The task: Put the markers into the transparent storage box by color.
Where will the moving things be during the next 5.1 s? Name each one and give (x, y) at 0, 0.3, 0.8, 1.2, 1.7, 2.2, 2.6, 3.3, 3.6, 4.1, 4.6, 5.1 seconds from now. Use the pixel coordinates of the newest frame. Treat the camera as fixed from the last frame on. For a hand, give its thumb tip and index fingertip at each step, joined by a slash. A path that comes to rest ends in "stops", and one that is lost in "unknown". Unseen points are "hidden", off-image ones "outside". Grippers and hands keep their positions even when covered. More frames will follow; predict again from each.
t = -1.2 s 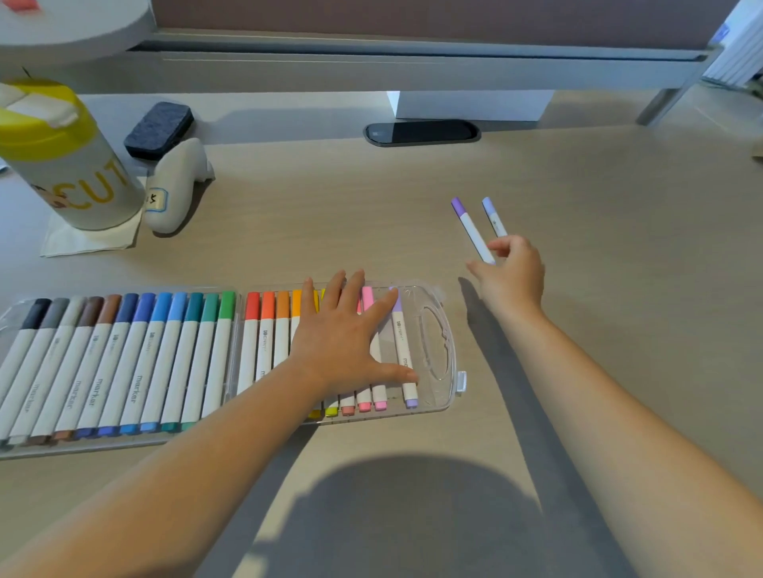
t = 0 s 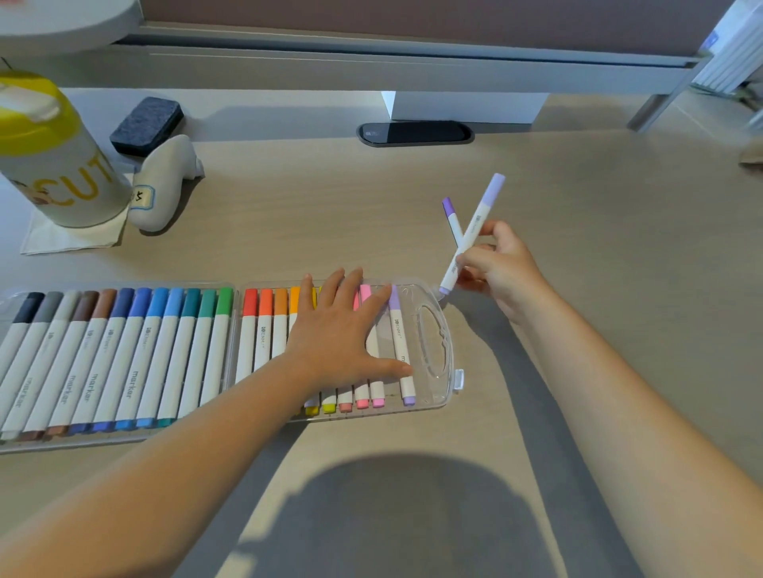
light lavender marker: (472, 235) (417, 302) (389, 344) (392, 344) (392, 344) (392, 344) (392, 344) (392, 344) (392, 344) (396, 323) hidden hidden
purple marker: (455, 226) (455, 226) (455, 226) (456, 232) (451, 228) (443, 270) (413, 340) (415, 343) (415, 343) (414, 323) (269, 287) outside
transparent marker storage box: (229, 358) (229, 358) (229, 358) (229, 358) (229, 358) (229, 358) (229, 358) (229, 358) (229, 359) (222, 362) (149, 364) (65, 361)
left hand: (414, 363)/(393, 274) (382, 362)/(364, 274) (375, 366)/(356, 277) (404, 359)/(387, 277) (404, 360)/(388, 276) (404, 360)/(387, 277) (388, 362)/(372, 280) (429, 367)/(410, 283) (429, 368)/(409, 283) (410, 395)/(376, 300) (251, 404)/(240, 330) outside
right hand: (461, 258)/(462, 237) (406, 299)/(413, 308) (388, 335)/(398, 327) (451, 256)/(470, 238) (456, 247)/(471, 224) (433, 264)/(438, 269) (408, 332)/(417, 328) (435, 343)/(439, 329) (436, 343)/(434, 326) (441, 316)/(446, 308) (337, 232)/(339, 222) (22, 279)/(58, 268)

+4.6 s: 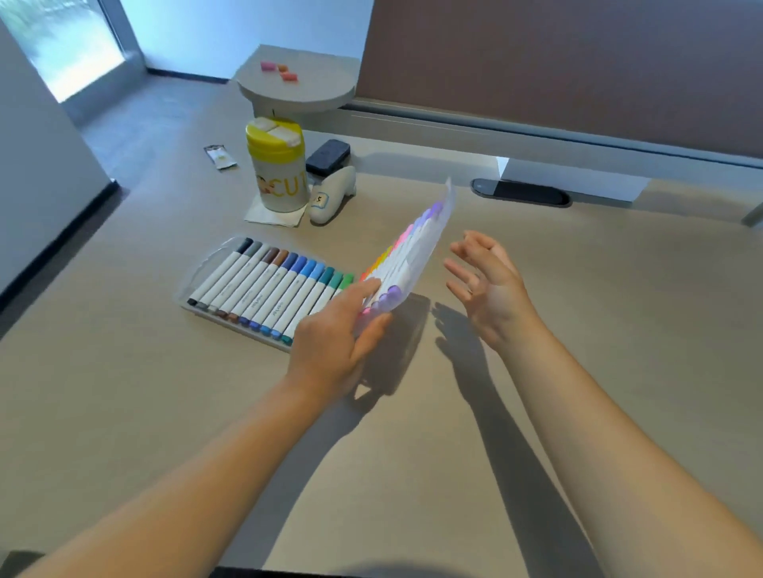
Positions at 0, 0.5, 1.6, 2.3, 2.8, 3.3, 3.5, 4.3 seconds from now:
purple marker: (414, 253) (231, 216) (182, 259) (85, 250) outside outside hidden hidden
transparent marker storage box: (328, 286) (275, 282) (238, 329) (157, 316) (98, 311) outside outside outside
left hand: (396, 303)/(385, 278) (180, 261)/(170, 263) (145, 270)/(112, 275) (46, 285)/outside outside outside unknown
right hand: (455, 236)/(457, 231) (282, 225)/(296, 224) (202, 260)/(234, 225) (116, 265)/(105, 187) (95, 275)/(144, 180) outside outside unknown

